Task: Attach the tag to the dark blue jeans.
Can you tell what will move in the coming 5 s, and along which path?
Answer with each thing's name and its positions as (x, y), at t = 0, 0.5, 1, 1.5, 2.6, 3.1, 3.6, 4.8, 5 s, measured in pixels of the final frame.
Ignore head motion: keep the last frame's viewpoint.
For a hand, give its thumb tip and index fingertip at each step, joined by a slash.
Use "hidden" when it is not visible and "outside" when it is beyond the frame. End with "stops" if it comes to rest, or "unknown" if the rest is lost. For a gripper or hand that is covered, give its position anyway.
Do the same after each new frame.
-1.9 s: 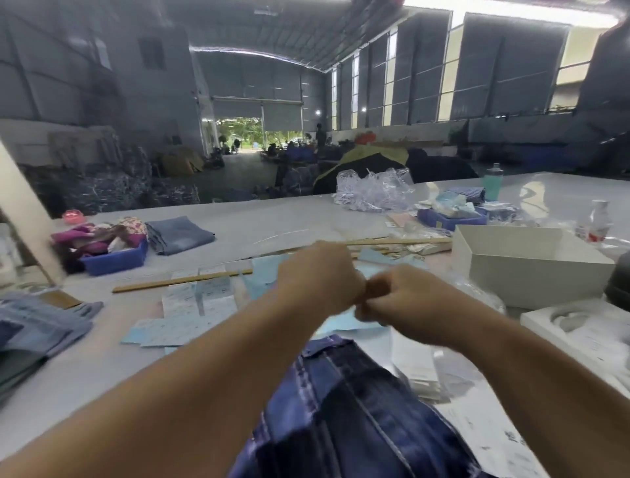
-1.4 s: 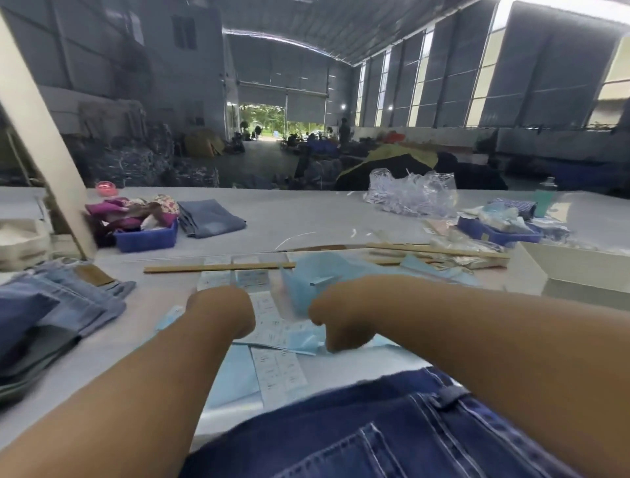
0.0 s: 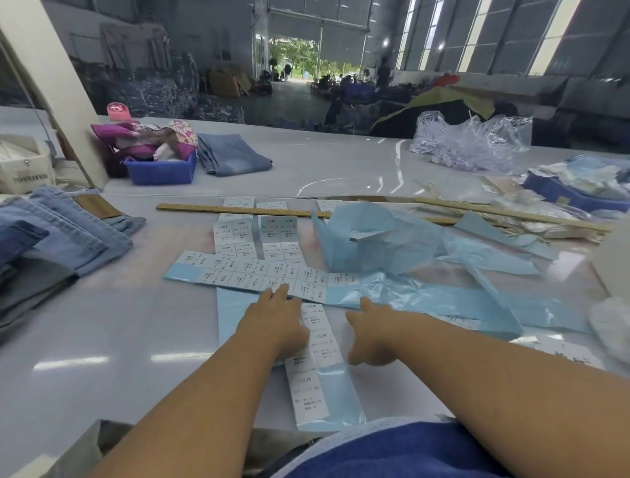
long blue backing strip with labels: (340, 289) (340, 289) (347, 291) (333, 297) (330, 288) (340, 298) (349, 314) (329, 320) (322, 318)
left hand: (302, 323)/(298, 298) (315, 322)/(300, 288) (330, 314)/(318, 282) (313, 297)/(284, 284) (326, 327)/(315, 280) (330, 331)/(319, 279) (343, 343)/(337, 301) (325, 323)/(327, 267) (314, 322)/(310, 302)
right hand: (350, 354)/(347, 311) (370, 349)/(368, 303) (331, 345)/(319, 309) (353, 345)/(357, 311) (378, 324)/(397, 292) (374, 343)/(403, 310) (374, 319)/(392, 289) (331, 331)/(317, 321) (337, 324)/(323, 308)

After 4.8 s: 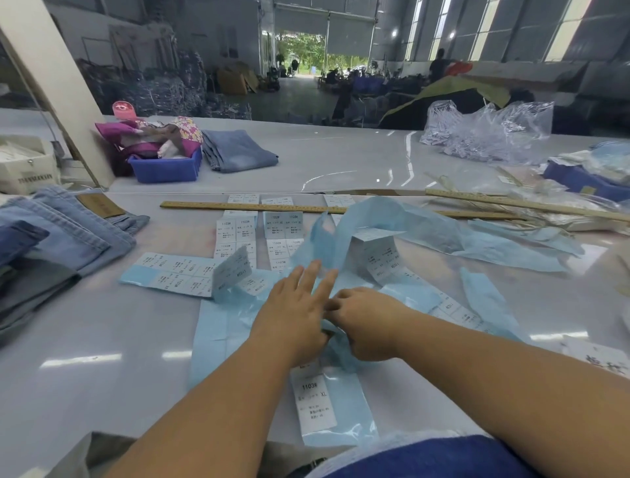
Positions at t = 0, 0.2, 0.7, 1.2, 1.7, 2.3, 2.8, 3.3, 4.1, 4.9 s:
long blue backing strip with labels: (337, 320) (330, 318) (331, 322) (356, 335) (355, 327) (347, 333) stops
left hand: (332, 324)/(334, 265) (321, 323)/(317, 302) (284, 304)/(296, 294) (337, 324)/(354, 318) (325, 304)/(341, 293) (348, 282)/(329, 268) (364, 296)/(330, 273) (335, 288)/(299, 239) (322, 270)/(289, 244) (319, 267)/(311, 264)
right hand: (339, 332)/(325, 321) (345, 325)/(330, 308) (363, 307)/(365, 312) (319, 275)/(324, 289) (356, 289)/(345, 272) (352, 311)/(327, 300) (344, 294)/(337, 302) (338, 301)/(322, 295) (362, 304)/(341, 304) (370, 302)/(354, 302)

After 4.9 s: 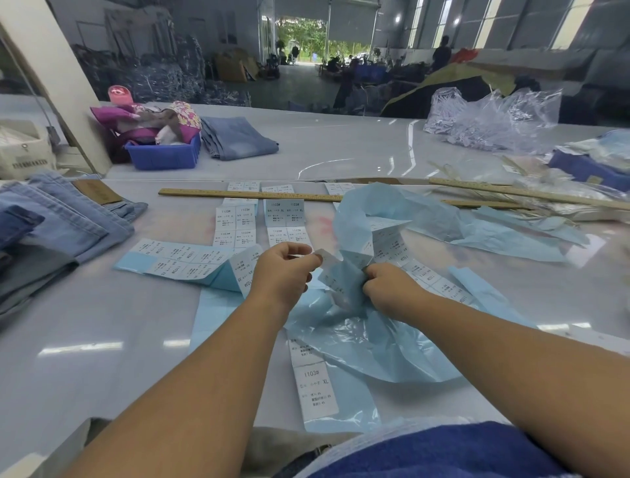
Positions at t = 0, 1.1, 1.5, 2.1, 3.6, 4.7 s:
long blue backing strip with labels: (349, 320) (481, 308) stops
small white size sticker: (327, 259) (340, 249) (350, 254) (616, 229) outside (620, 387)
left hand: (321, 255)/(313, 252) (331, 247)/(329, 259) (350, 278)/(343, 273) (599, 232)/(582, 254) outside/(629, 362) (603, 365)/(588, 368)
right hand: (372, 291)/(356, 290) (360, 225)/(349, 256) (361, 247)/(361, 255) (610, 210)/(611, 220) outside outside

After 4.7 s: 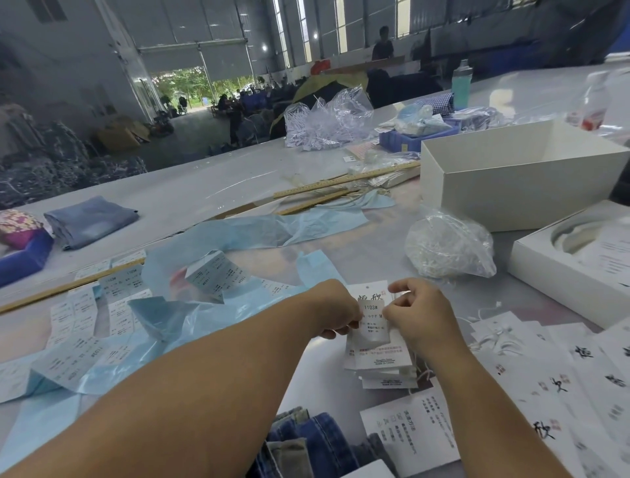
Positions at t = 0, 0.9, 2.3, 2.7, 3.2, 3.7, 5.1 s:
small white size sticker: (372, 322) (371, 325) (374, 327) (375, 326) (376, 329) (372, 318) (376, 262)
white hang tag: (375, 330) (375, 330) (373, 326) (374, 324) (375, 326) (372, 314) (378, 259)
left hand: (356, 311)/(355, 317) (350, 320)/(351, 326) (368, 338)/(352, 333) (369, 324)/(346, 324) (365, 316)/(350, 315) (348, 298)/(347, 310) (373, 246)/(382, 244)
right hand: (391, 310)/(386, 291) (378, 306)/(372, 300) (372, 307)/(395, 314) (377, 306)/(392, 317) (382, 301)/(393, 317) (390, 305)/(392, 320) (442, 349)/(438, 363)

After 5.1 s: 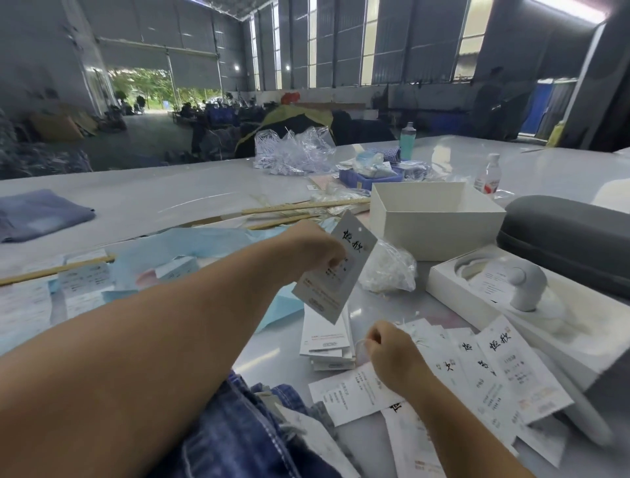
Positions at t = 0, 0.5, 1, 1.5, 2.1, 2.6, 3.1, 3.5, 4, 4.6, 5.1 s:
small white size sticker: (333, 269) (253, 258) outside hidden hidden hidden outside outside outside outside hidden
white hang tag: (335, 266) (253, 252) outside outside outside outside outside outside outside outside (383, 333)
white tag string: hidden (311, 314) outside hidden hidden outside outside outside outside outside (419, 299)
white tag string: hidden (305, 340) outside hidden hidden hidden outside outside outside hidden hidden
left hand: (332, 257)/(338, 257) (249, 231)/(258, 231) outside/(34, 321) outside outside outside outside outside outside outside (400, 280)/(397, 291)
right hand: (374, 340)/(371, 350) (320, 281)/(318, 284) outside outside outside outside outside outside outside (99, 345)/(42, 379) (412, 372)/(428, 389)

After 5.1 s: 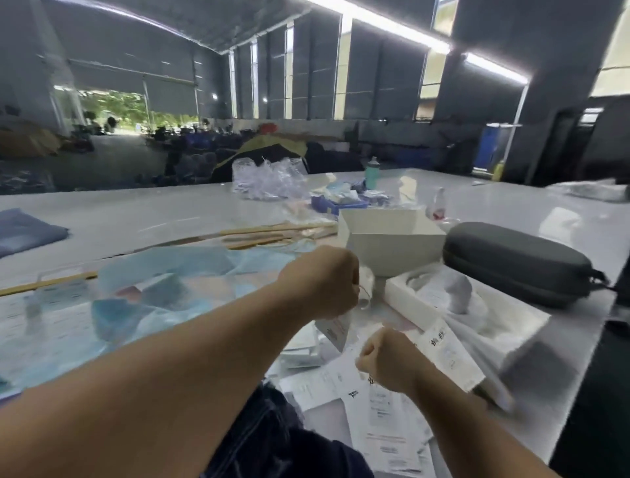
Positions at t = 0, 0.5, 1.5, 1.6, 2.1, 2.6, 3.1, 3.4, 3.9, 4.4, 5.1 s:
small white size sticker: hidden hidden hidden hidden outside outside outside (5, 398) outside outside outside
white hang tag: (337, 320) (316, 320) outside outside outside outside outside outside outside outside outside
white tag string: (362, 294) (331, 314) outside outside outside hidden hidden hidden hidden hidden hidden
left hand: (349, 280)/(347, 288) (321, 295)/(324, 303) (11, 324)/outside outside outside outside/(9, 338) outside outside outside outside outside
right hand: (363, 358)/(373, 367) (369, 374)/(364, 370) outside outside outside outside outside (9, 290)/outside outside outside outside

